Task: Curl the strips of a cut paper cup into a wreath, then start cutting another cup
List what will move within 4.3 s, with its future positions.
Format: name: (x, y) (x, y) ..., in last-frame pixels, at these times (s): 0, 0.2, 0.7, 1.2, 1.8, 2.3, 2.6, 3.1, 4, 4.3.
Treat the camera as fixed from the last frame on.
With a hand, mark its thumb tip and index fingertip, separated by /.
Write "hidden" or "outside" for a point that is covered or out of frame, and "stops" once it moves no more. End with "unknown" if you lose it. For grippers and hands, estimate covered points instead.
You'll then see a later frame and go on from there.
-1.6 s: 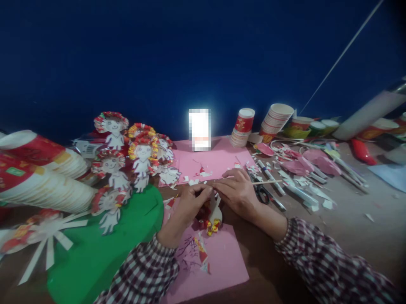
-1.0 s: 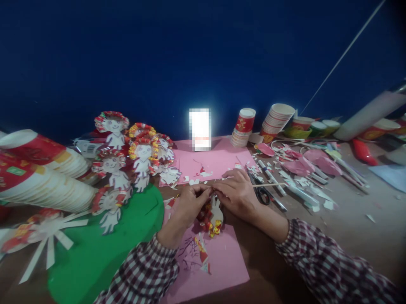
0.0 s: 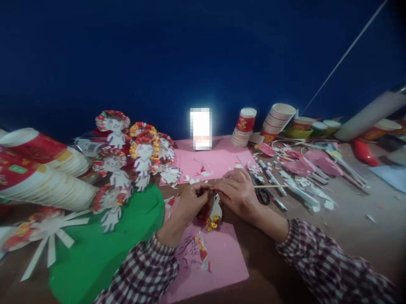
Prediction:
left hand: (215, 190)/(214, 188) (215, 190)/(214, 191) (214, 187)/(214, 192) (214, 189)/(214, 188) (213, 186)/(215, 194) (213, 187)/(214, 194) (213, 187)/(214, 191) (215, 189)/(211, 178) (214, 187)/(215, 192) (215, 188)/(215, 194)

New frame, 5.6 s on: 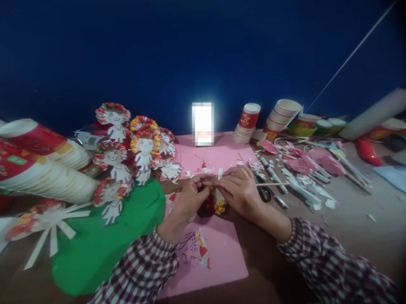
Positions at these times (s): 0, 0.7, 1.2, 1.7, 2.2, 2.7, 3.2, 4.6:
cut paper cup wreath with red and yellow curls: (214, 203) (215, 200) (216, 199) (214, 201) (208, 194) (207, 194) (206, 197) (214, 196)
thin wooden stick: (260, 185) (260, 184) (258, 179) (260, 186) (240, 173) (241, 173) (242, 172) (259, 180)
left hand: (216, 187)/(215, 178) (216, 187)/(213, 174) (217, 188)/(213, 175) (218, 186)/(213, 174) (206, 178)/(202, 171) (206, 178)/(202, 172) (206, 178)/(202, 173) (211, 181)/(207, 175)
right hand: (220, 185)/(214, 184) (220, 186)/(217, 183) (221, 186)/(218, 187) (219, 187)/(217, 187) (219, 196)/(213, 195) (217, 199)/(210, 198) (217, 198)/(210, 198) (220, 185)/(215, 181)

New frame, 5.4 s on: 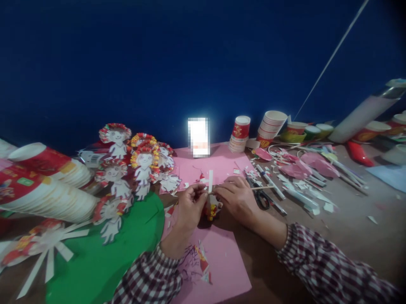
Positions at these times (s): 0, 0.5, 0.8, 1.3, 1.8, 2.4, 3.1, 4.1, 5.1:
cut paper cup wreath with red and yellow curls: (212, 208) (212, 208) (213, 209) (210, 205) (215, 209) (215, 212) (212, 214) (205, 239) (210, 240)
thin wooden stick: (254, 188) (254, 189) (253, 189) (229, 184) (249, 195) (249, 197) (248, 198) (250, 195) (254, 193)
left hand: (208, 192)/(205, 186) (209, 193)/(206, 187) (209, 193)/(207, 187) (205, 190)/(201, 185) (212, 195)/(210, 190) (213, 200)/(212, 190) (210, 193)/(210, 190) (212, 194)/(210, 193) (214, 195)/(212, 193)
right hand: (217, 194)/(214, 191) (217, 196)/(213, 192) (218, 195)/(215, 192) (229, 183)/(224, 179) (227, 191)/(221, 189) (224, 196)/(214, 190) (223, 198)/(213, 193) (225, 196)/(218, 190) (222, 194)/(219, 194)

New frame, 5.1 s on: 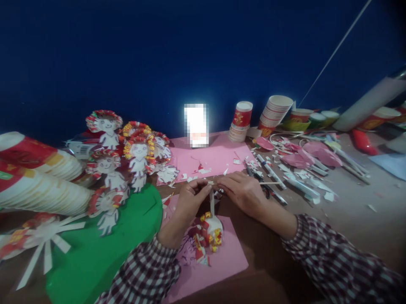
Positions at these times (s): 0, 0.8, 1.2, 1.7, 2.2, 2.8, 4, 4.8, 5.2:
thin wooden stick: (255, 183) (261, 188) (261, 185) (261, 185) (261, 185) (261, 186) (261, 187) stops
left hand: (213, 186)/(211, 184) (215, 189)/(215, 187) (215, 189)/(214, 187) (212, 185)/(213, 188) (212, 185)/(214, 188) (214, 188)/(216, 188) (215, 186)/(216, 192) stops

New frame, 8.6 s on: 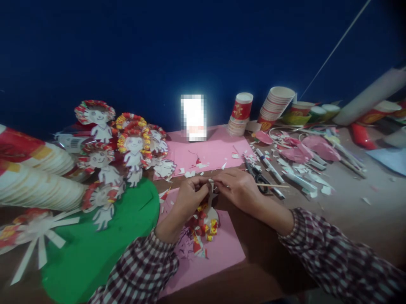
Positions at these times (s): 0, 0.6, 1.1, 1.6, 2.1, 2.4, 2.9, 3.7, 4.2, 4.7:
cut paper cup wreath with red and yellow curls: (206, 221) (206, 221) (205, 222) (207, 223) (208, 222) (211, 221) (210, 220) (211, 216) stops

